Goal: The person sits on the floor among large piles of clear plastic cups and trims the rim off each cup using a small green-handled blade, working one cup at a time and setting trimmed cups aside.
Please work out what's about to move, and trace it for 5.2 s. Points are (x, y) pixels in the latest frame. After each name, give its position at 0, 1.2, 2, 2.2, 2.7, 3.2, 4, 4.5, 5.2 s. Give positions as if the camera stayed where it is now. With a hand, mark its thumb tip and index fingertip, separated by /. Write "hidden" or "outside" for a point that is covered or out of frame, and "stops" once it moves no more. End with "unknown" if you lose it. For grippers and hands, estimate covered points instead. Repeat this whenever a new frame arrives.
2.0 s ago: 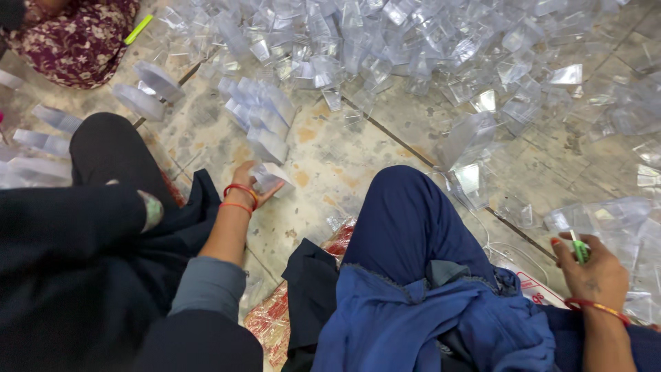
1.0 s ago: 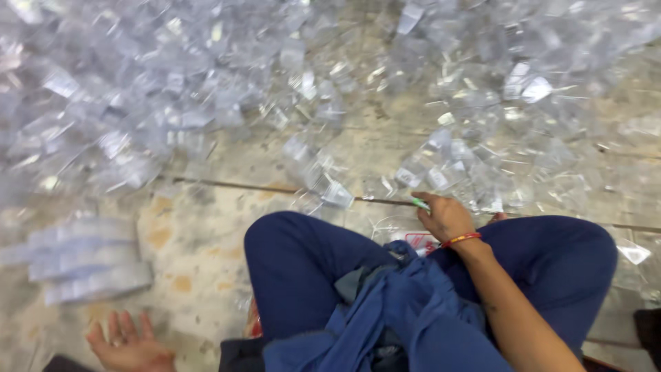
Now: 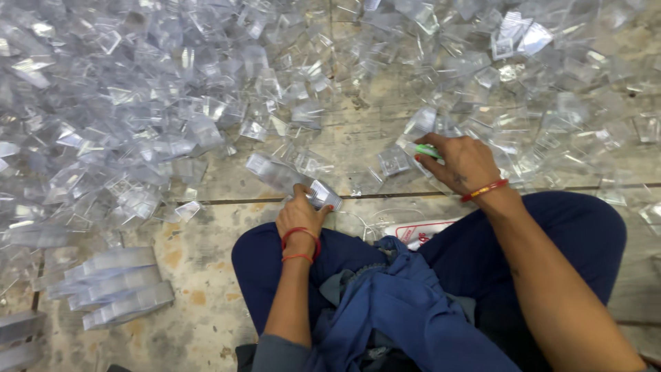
green-handled blade: (427, 151) (380, 190) (379, 192) (379, 193) (379, 194) (378, 195) (381, 180) (321, 202) (389, 212)
stack of clear plastic cups: (321, 194) (360, 213) (360, 213) (360, 213) (358, 214) (358, 215) (368, 221) (332, 284) (353, 249)
clear plastic cup: (296, 211) (296, 211) (296, 211) (296, 211) (296, 211) (296, 211) (296, 211) (295, 210) (365, 232)
left hand: (330, 208)/(305, 192) (342, 207)/(354, 186) (341, 210)/(352, 187) (340, 208)/(353, 188) (339, 205)/(353, 188) (338, 205)/(352, 189) (347, 202)/(365, 198) (306, 260)/(339, 253) (357, 236)/(356, 215)
right hand: (416, 158)/(421, 144) (366, 198)/(364, 197) (366, 199)/(362, 198) (366, 200)/(360, 199) (365, 202)/(360, 201) (365, 203)/(360, 202) (374, 189)/(370, 192) (310, 216)/(312, 206) (371, 218)/(370, 226)

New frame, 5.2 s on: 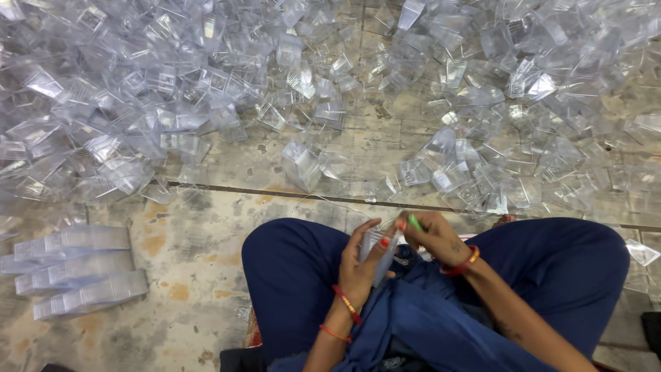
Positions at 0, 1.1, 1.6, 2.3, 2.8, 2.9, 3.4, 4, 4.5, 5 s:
green-handled blade: (415, 222) (374, 157) (406, 166) (352, 166) (427, 189) (411, 213) (401, 185) (409, 178) (433, 173) (430, 169)
stack of clear plastic cups: (376, 254) (363, 230) (362, 223) (360, 234) (382, 227) (387, 233) (380, 232) (380, 229) (390, 231) (390, 231)
clear plastic cup: (334, 165) (334, 165) (334, 165) (338, 172) (397, 202) (389, 217) hidden hidden hidden hidden
clear plastic cup: (415, 172) (415, 172) (415, 172) (415, 172) (415, 172) (415, 172) (415, 172) (407, 169) (403, 183) (402, 180)
left hand: (386, 241)/(379, 221) (370, 215)/(367, 203) (366, 209)/(358, 192) (365, 227)/(354, 204) (393, 221)/(375, 191) (401, 230)/(381, 196) (392, 222)/(381, 199) (388, 218)/(379, 202) (399, 220)/(390, 192) (398, 218)/(390, 192)
right hand: (397, 225)/(392, 233) (356, 161)/(361, 154) (391, 168)/(382, 165) (339, 165)/(350, 180) (412, 193)/(402, 193) (397, 219)/(405, 226) (392, 189)/(395, 186) (408, 190)/(410, 174) (419, 179)/(409, 175) (419, 173)/(407, 171)

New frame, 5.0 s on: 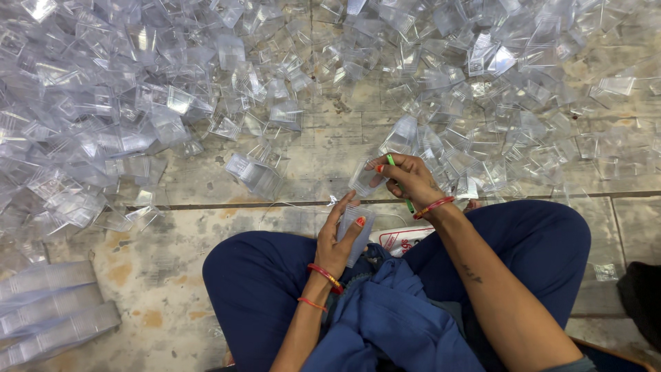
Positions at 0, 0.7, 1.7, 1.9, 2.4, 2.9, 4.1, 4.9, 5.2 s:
green-handled blade: (391, 163) (366, 199) (400, 174) (398, 174) (396, 172) (391, 177) (385, 189) (413, 159) (425, 128)
clear plastic cup: (366, 177) (349, 205) hidden hidden hidden hidden hidden hidden hidden
left hand: (361, 220)/(353, 191) (362, 225)/(343, 191) (374, 234)/(361, 193) (374, 233)/(359, 194) (374, 233)/(359, 195) (370, 228)/(353, 190) (369, 235)/(356, 197) (353, 218)/(348, 188) (354, 219)/(346, 188)
right hand: (381, 168)/(369, 168) (355, 208)/(354, 213) (389, 185)/(376, 178) (388, 183)/(377, 176) (390, 183)/(375, 177) (386, 187)/(372, 186) (366, 195)/(368, 207) (401, 179)/(417, 164) (421, 140)/(430, 130)

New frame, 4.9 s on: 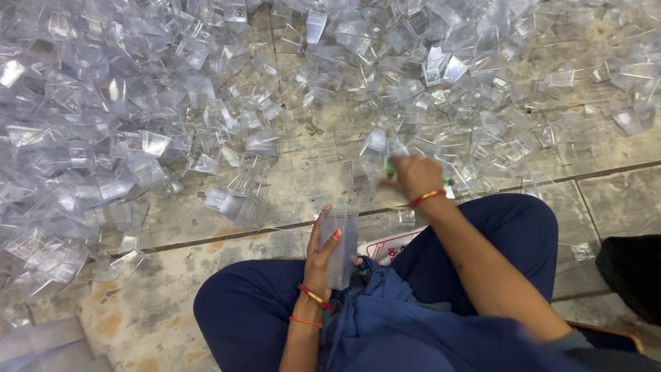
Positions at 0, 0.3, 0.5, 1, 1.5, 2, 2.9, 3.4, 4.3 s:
green-handled blade: (390, 168) (397, 138) (404, 145) (405, 149) (408, 148) (374, 189) (369, 169) (372, 173) (377, 178)
stack of clear plastic cups: (339, 248) (339, 246) (340, 245) (340, 245) (342, 244) (350, 250) (332, 261) (313, 270) outside
left hand: (339, 233)/(331, 204) (340, 234)/(330, 205) (341, 231)/(330, 203) (341, 232)/(330, 204) (344, 232)/(334, 205) (350, 240)/(340, 208) (309, 244)/(330, 218) (289, 257)/(313, 222) outside
right hand: (382, 189)/(394, 173) (395, 150)/(401, 140) (398, 157)/(404, 150) (384, 177)/(409, 149) (386, 161)/(401, 137) (363, 200)/(358, 197) (365, 170)/(355, 179) (367, 170)/(356, 176) (360, 181)/(356, 181)

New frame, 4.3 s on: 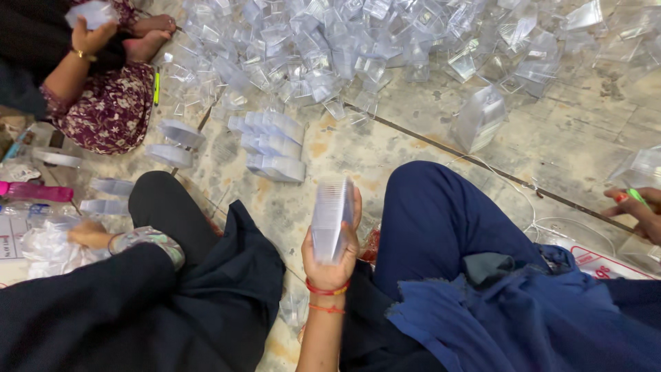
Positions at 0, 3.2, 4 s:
green-handled blade: (635, 196) outside outside
stack of clear plastic cups: (332, 220) (354, 201) (354, 201)
left hand: (317, 223)/(329, 191) outside (513, 235)/(515, 216)
right hand: (608, 185)/(596, 182) outside outside

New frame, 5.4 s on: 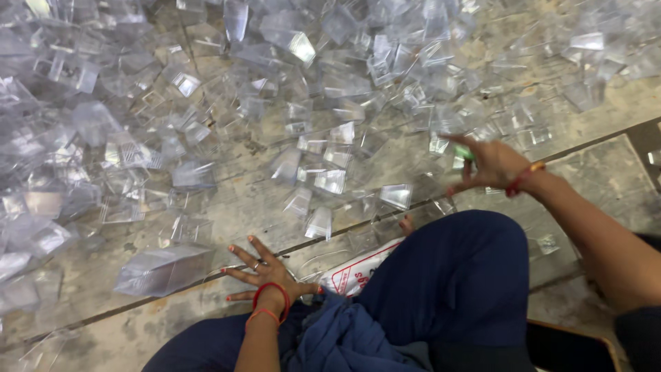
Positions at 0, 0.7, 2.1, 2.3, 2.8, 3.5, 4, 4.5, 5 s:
green-handled blade: (464, 153) (357, 137) (259, 162) (294, 132) (330, 253) (314, 215) (310, 206) (306, 196) (302, 197)
short stack of clear plastic cups: (286, 165) (286, 165) (256, 171) (270, 156) (288, 237) (262, 202) (260, 205) (271, 208) (265, 210)
left hand: (323, 288)/(245, 236) (324, 287)/(247, 237) (325, 281)/(249, 230) (325, 280)/(248, 229) (320, 279)/(259, 233) (279, 206)/(258, 174) (235, 196)/(269, 183) (258, 200)/(282, 187) (256, 198)/(286, 188)
right hand: (446, 188)/(437, 133) (351, 162)/(350, 136) (273, 170)/(263, 153) (289, 152)/(284, 144) (304, 228)/(299, 231) (311, 186)/(294, 205) (300, 197)/(300, 215) (293, 198)/(289, 194) (293, 200)/(288, 200)

